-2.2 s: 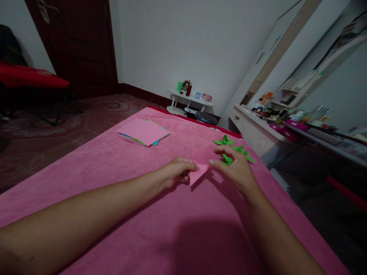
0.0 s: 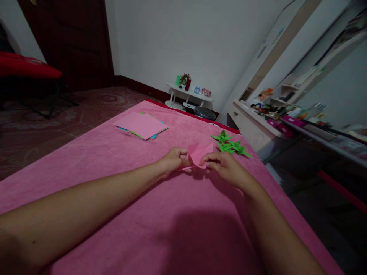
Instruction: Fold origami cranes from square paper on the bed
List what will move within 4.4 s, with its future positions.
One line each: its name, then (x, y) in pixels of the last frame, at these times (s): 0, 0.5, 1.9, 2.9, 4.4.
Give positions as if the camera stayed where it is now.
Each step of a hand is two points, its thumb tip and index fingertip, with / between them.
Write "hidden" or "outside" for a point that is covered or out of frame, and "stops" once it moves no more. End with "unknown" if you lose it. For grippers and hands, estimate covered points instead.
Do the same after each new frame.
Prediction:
pink folded origami paper: (198, 155) (198, 159) (198, 154) (197, 158) (200, 148)
left hand: (197, 165)/(198, 161) (197, 164)/(200, 163) (205, 158)/(204, 149) (203, 158)/(203, 155) (194, 155)/(203, 145)
right hand: (207, 165)/(202, 167) (204, 165)/(205, 170) (205, 155)/(208, 146) (202, 158)/(207, 158) (205, 154)/(208, 157)

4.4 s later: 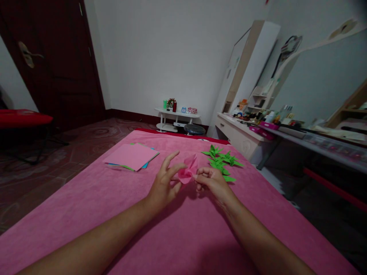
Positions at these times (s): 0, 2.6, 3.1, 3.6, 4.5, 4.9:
pink folded origami paper: (187, 171) (179, 191) (179, 193) (180, 197) (183, 193) (178, 191)
right hand: (193, 176)/(197, 178) (184, 186)/(183, 188) (185, 188)/(185, 190) (183, 191)/(185, 191) (185, 189)/(187, 189) (182, 188)/(184, 192)

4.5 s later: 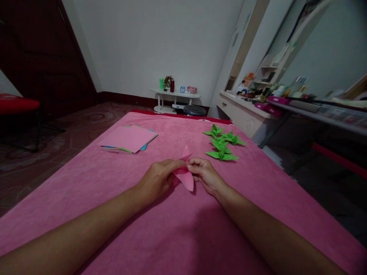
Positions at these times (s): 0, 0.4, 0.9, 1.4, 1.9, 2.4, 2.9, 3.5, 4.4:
pink folded origami paper: (185, 172) (179, 171) (180, 170) (180, 165) (181, 168) (181, 172) (185, 174) stops
left hand: (175, 176)/(186, 169) (172, 173)/(184, 165) (171, 174)/(181, 157) (174, 161)/(174, 159) (180, 166)/(179, 162) (181, 165)/(183, 169) (181, 166)/(186, 170) (180, 167)/(188, 173) (186, 169)/(189, 173)

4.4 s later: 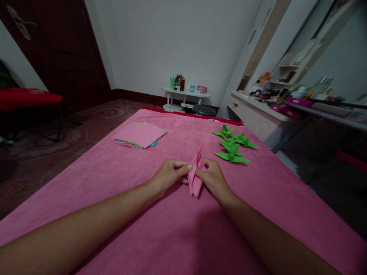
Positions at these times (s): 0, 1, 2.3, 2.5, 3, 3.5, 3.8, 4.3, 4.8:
pink folded origami paper: (195, 174) (194, 174) (195, 181) (195, 182) (196, 184) (196, 184) (199, 186) (186, 159) (186, 161)
left hand: (196, 167)/(198, 172) (192, 164)/(197, 170) (191, 167)/(183, 181) (191, 168)/(183, 182) (192, 169)/(184, 184) (192, 171)/(182, 184) (193, 175)/(187, 188) (182, 154)/(183, 165) (184, 155)/(187, 159)
right hand: (194, 169)/(194, 170) (193, 164)/(193, 159) (194, 163)/(195, 166) (194, 162)/(196, 167) (194, 162)/(198, 170) (198, 159)/(194, 164) (200, 160)/(195, 166) (198, 157)/(199, 161) (198, 158)/(199, 160)

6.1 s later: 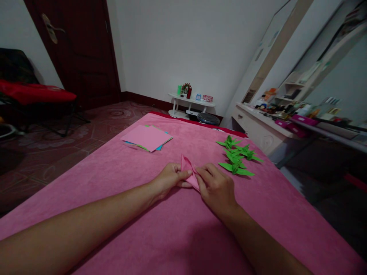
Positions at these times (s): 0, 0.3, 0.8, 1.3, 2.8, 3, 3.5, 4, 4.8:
pink folded origami paper: (189, 173) (190, 173) (189, 173) (193, 180) (187, 173) (190, 178) (189, 183) stops
left hand: (196, 172)/(197, 177) (196, 173)/(196, 177) (197, 173)/(197, 178) (198, 175)/(197, 180) (192, 171)/(191, 174) (196, 175)/(194, 178) (195, 180)/(194, 183) (187, 182)/(192, 183) (190, 181)/(193, 181)
right hand: (200, 175)/(195, 172) (200, 177)/(193, 173) (197, 178)/(191, 174) (196, 173)/(200, 172) (196, 180)/(195, 187) (195, 177)/(197, 183) (195, 177)/(199, 182) (194, 179)/(199, 184) (193, 177)/(196, 184)

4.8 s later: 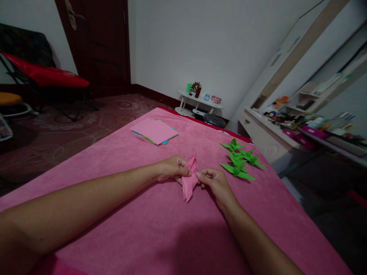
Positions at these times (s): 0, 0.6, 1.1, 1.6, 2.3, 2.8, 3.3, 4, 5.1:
pink folded origami paper: (190, 178) (189, 179) (189, 178) (190, 176) (189, 178) (190, 184) (189, 181) (189, 182) (190, 187)
left hand: (194, 176)/(196, 177) (198, 179)/(194, 178) (198, 178)/(195, 178) (198, 173)/(196, 176) (199, 176)/(194, 179) (199, 181)/(187, 184) (196, 183)/(195, 183) (196, 184)/(193, 184) (195, 192)/(191, 192)
right hand: (197, 173)/(198, 180) (195, 175)/(196, 181) (196, 175)/(197, 181) (197, 175)/(198, 180) (197, 174)/(199, 174) (197, 174)/(199, 178) (204, 169)/(199, 165) (204, 171)/(199, 169) (208, 166)/(204, 182)

